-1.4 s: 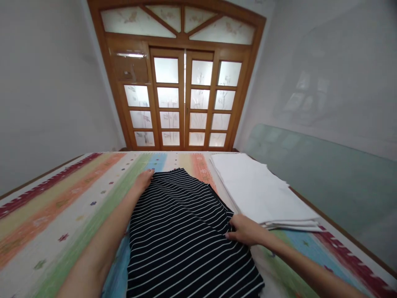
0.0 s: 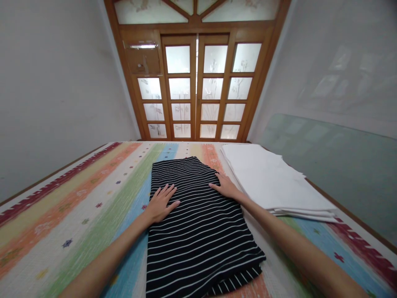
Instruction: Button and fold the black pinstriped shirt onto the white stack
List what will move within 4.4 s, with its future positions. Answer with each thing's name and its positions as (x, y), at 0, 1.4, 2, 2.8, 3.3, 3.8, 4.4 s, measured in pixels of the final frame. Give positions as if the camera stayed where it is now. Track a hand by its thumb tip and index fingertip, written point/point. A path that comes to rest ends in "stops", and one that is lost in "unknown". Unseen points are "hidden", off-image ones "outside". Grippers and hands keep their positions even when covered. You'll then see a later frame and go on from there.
black pinstriped shirt: (194, 215) (193, 212) (190, 179) (191, 200) stops
left hand: (179, 202)/(178, 188) (162, 195)/(162, 184) (150, 160)/(149, 158) (166, 169)/(162, 172) (169, 182)/(164, 183) (168, 196)/(166, 190) (153, 193)/(147, 185)
right hand: (209, 184)/(213, 173) (220, 181)/(217, 172) (232, 150)/(235, 148) (219, 170)/(221, 169) (217, 179)/(218, 174) (215, 173)/(216, 165) (209, 184)/(213, 179)

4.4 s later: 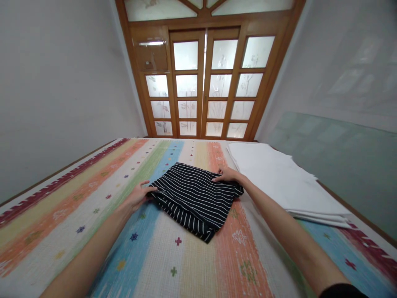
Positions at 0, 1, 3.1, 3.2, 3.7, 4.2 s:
black pinstriped shirt: (195, 197) (206, 203) (274, 169) stops
left hand: (158, 188)/(153, 181) (175, 189)/(161, 167) (253, 167)/(245, 160) (253, 170)/(242, 162) (262, 179)/(254, 168) (260, 184)/(256, 178)
right hand: (213, 182)/(218, 178) (216, 187)/(218, 185) (290, 172)/(292, 173) (293, 175)/(294, 177) (305, 186)/(303, 179) unknown

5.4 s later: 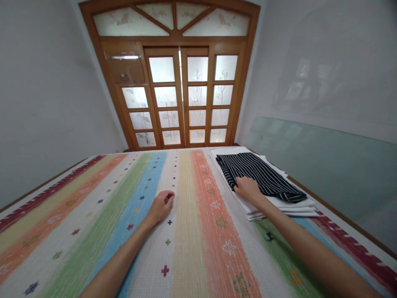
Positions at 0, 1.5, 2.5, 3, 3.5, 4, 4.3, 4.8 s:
left hand: (173, 197)/(175, 196) (183, 208)/(185, 194) (185, 216)/(188, 200) stops
right hand: (238, 184)/(239, 185) (206, 202)/(203, 191) (201, 213)/(196, 199) stops

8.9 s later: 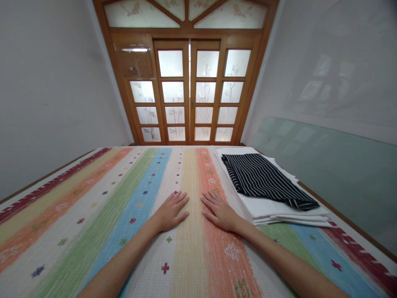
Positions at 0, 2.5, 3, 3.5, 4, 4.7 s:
black pinstriped shirt: (262, 178) (262, 178) (262, 178) (263, 176) (261, 181) (196, 186)

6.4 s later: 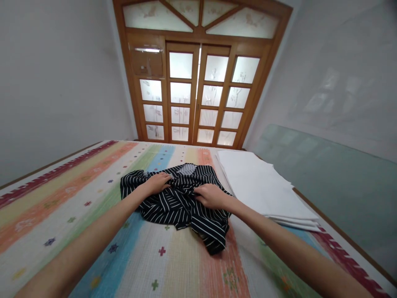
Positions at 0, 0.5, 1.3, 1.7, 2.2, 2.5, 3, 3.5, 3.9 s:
black pinstriped shirt: (180, 199) (177, 193) (167, 196) (163, 198) (158, 195) stops
left hand: (167, 185)/(173, 180) (139, 175)/(136, 178) (159, 180)/(156, 185) (161, 189)/(160, 191) (193, 204)/(198, 198) (195, 206)/(194, 202) (195, 195)/(195, 198) (195, 194)/(195, 194) (196, 193)/(197, 194)
right hand: (198, 198)/(198, 198) (250, 164)/(246, 161) (209, 201)/(205, 202) (214, 175)/(220, 189) (207, 193)/(203, 191) (203, 202)/(195, 201) (198, 199)/(198, 197) (198, 196)/(200, 197) (198, 197)/(201, 199)

